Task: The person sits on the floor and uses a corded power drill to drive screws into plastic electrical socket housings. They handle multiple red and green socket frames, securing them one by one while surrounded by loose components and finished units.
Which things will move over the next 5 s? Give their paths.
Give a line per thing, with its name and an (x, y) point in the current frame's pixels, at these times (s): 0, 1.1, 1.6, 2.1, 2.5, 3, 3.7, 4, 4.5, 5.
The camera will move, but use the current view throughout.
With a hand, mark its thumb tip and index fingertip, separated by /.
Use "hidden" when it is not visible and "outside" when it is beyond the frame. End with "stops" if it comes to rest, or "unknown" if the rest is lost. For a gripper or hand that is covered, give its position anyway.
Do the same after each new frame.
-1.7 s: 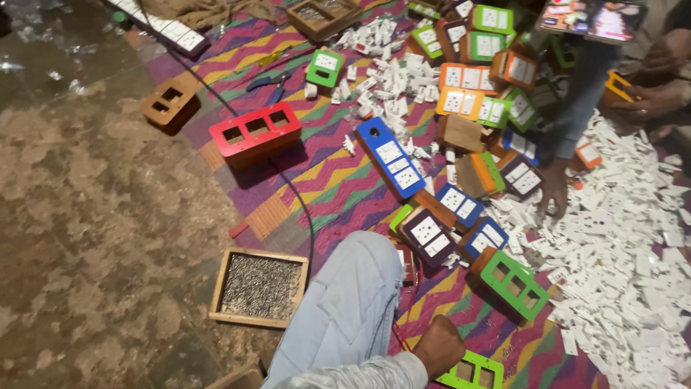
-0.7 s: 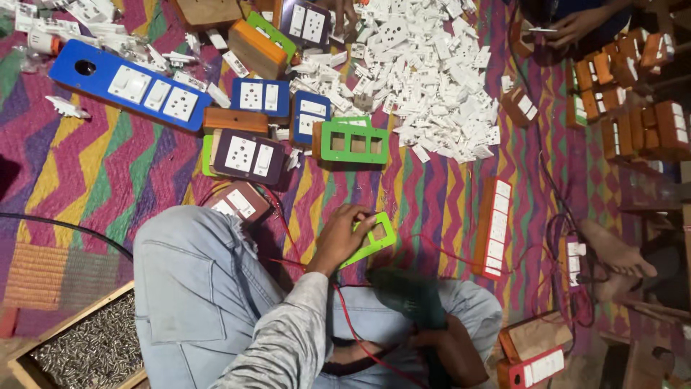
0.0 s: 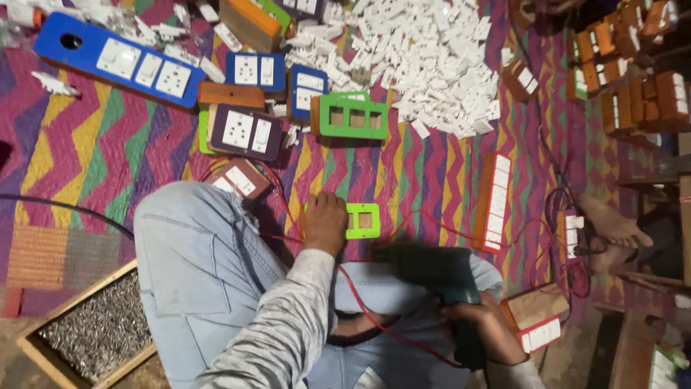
teal corded power drill: (441, 276) (431, 270) (430, 266) (430, 266) (431, 261) (425, 262) (432, 261) (417, 243) (437, 257) (423, 292)
left hand: (341, 217)/(340, 201) (344, 213)/(346, 203) (345, 216)/(346, 206) (344, 214)/(346, 203) (347, 208)/(346, 205) (349, 208)/(348, 205) (346, 213)/(348, 206) (344, 214)/(342, 197) (341, 239)/(350, 210) (359, 237)/(360, 234)
right hand: (451, 307)/(442, 302) (441, 308)/(433, 305) (441, 302)/(431, 303) (438, 300)/(428, 295) (438, 294)/(426, 291) (433, 311)/(431, 310) (448, 310)/(449, 317) (424, 282)/(423, 283) (447, 298)/(438, 291) (428, 327)/(422, 330)

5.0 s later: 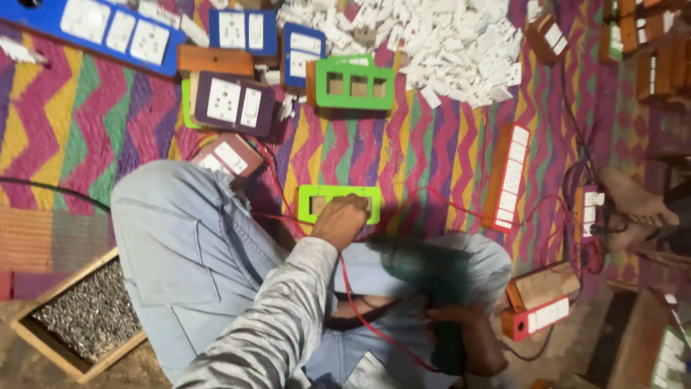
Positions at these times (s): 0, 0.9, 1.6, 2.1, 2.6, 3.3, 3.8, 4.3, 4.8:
teal corded power drill: (430, 272) (404, 264) (445, 220) (442, 210) (444, 201) (438, 193) (408, 188) (429, 177) (414, 172)
left hand: (364, 215)/(365, 211) (386, 172)/(378, 170) (341, 202)/(344, 181) (343, 203)/(346, 179) (348, 203)/(345, 181) (352, 196)/(341, 178) (347, 196)/(335, 164) (370, 200)/(363, 181) (369, 187)/(373, 178)
right hand: (434, 309)/(427, 310) (406, 304)/(400, 300) (456, 265)/(445, 261) (460, 250)/(446, 245) (459, 242)/(444, 238) (452, 236)/(448, 229) (424, 221)/(421, 228) (447, 208)/(439, 211) (429, 206)/(426, 213)

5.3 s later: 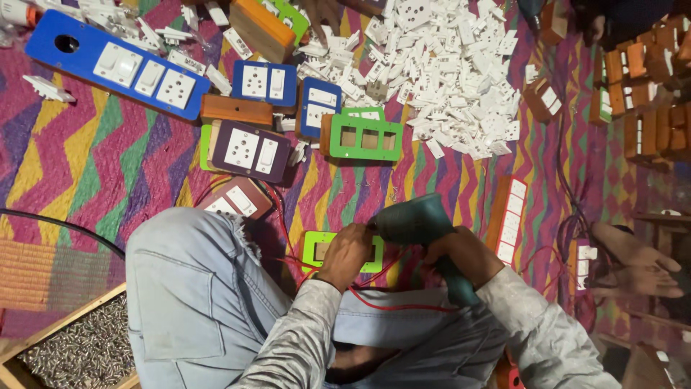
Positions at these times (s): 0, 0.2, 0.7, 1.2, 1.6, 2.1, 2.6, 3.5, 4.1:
right hand: (429, 255)/(427, 257) (430, 250)/(427, 254) (424, 250)/(418, 255) (421, 246)/(416, 254) (421, 244)/(413, 253) (422, 240)/(413, 253) (423, 235)/(412, 248) stops

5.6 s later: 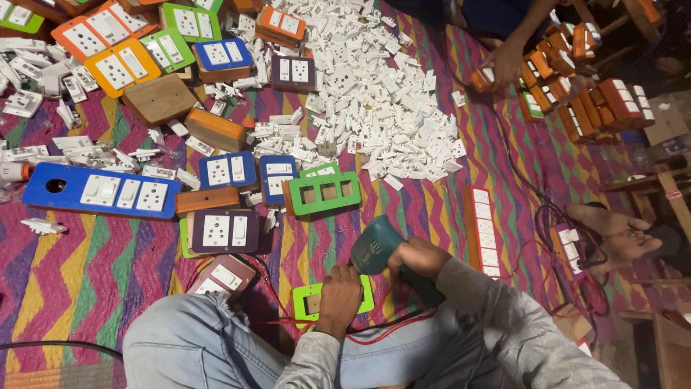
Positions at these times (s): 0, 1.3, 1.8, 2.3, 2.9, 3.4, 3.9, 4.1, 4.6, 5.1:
lime green faced wooden socket box: (334, 299) (333, 298) (333, 300) (334, 300) (331, 302) (321, 286) (301, 269) (295, 279) outside outside
teal corded power drill: (379, 246) (380, 244) (381, 245) (380, 247) (384, 247) (397, 231) (391, 240) (390, 238) stops
left hand: (358, 278)/(352, 272) (360, 278)/(351, 273) (359, 275)/(350, 275) (338, 258)/(331, 259) (337, 297)/(339, 282) (330, 298)/(318, 256) (299, 251)/(303, 239) (302, 271)/(285, 238) outside outside
right hand: (395, 265)/(396, 278) (390, 263)/(391, 274) (390, 262)/(391, 276) (389, 262)/(391, 276) (392, 265)/(392, 273) (408, 252)/(404, 258) (409, 257)/(406, 261) (411, 256)/(408, 258) (398, 251)/(394, 253) (404, 254)/(401, 254)

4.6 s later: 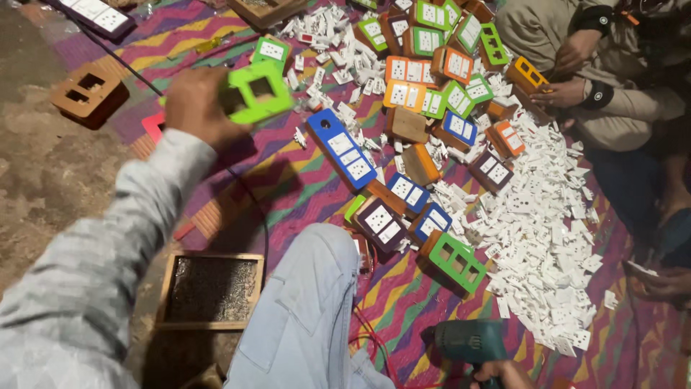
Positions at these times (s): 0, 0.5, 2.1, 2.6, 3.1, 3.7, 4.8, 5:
lime green faced wooden socket box: (232, 99) (193, 109) hidden hidden (245, 145) hidden hidden hidden
teal corded power drill: (471, 340) (471, 345) outside outside outside outside outside outside
red faced wooden socket box: hidden hidden outside outside outside (399, 307) (391, 300) (390, 300)
left hand: (261, 122)/(234, 82) (248, 150)/(219, 83) unknown
right hand: (474, 367)/(467, 366) (477, 375)/(471, 373) outside outside unknown

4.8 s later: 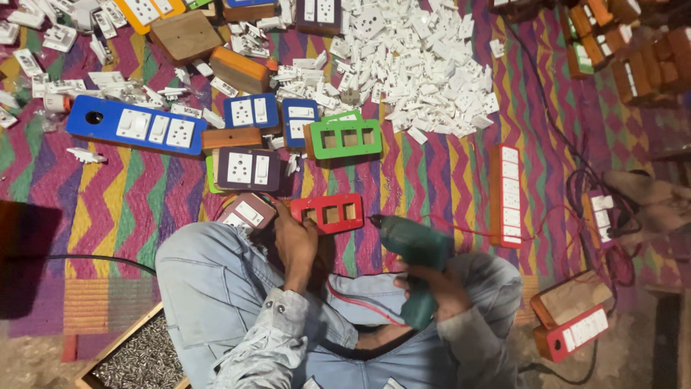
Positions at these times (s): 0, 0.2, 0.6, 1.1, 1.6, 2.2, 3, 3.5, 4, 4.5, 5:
teal corded power drill: (416, 246) (427, 250) (482, 269) (448, 253) (426, 235) (425, 232) (420, 230) (422, 221) (424, 226) (447, 255) (428, 255)
left hand: (309, 218)/(278, 198) (308, 221)/(275, 202) (313, 216)/(297, 200) (349, 240)/(330, 194) (331, 217)/(327, 195) (331, 224)/(326, 195) (325, 210)/(316, 199) (322, 206)/(312, 197) (327, 227)/(317, 199) (332, 226)/(321, 192) (366, 220)/(365, 222)
right hand: (407, 265)/(405, 260) (425, 274)/(420, 268) (484, 301)/(476, 280) (456, 286)/(450, 268) (437, 265)/(435, 241) (435, 263)/(433, 244) (440, 264)/(446, 264) (447, 252)/(443, 252) (448, 256)/(448, 257) (466, 291)/(459, 283) (440, 286)/(445, 283)

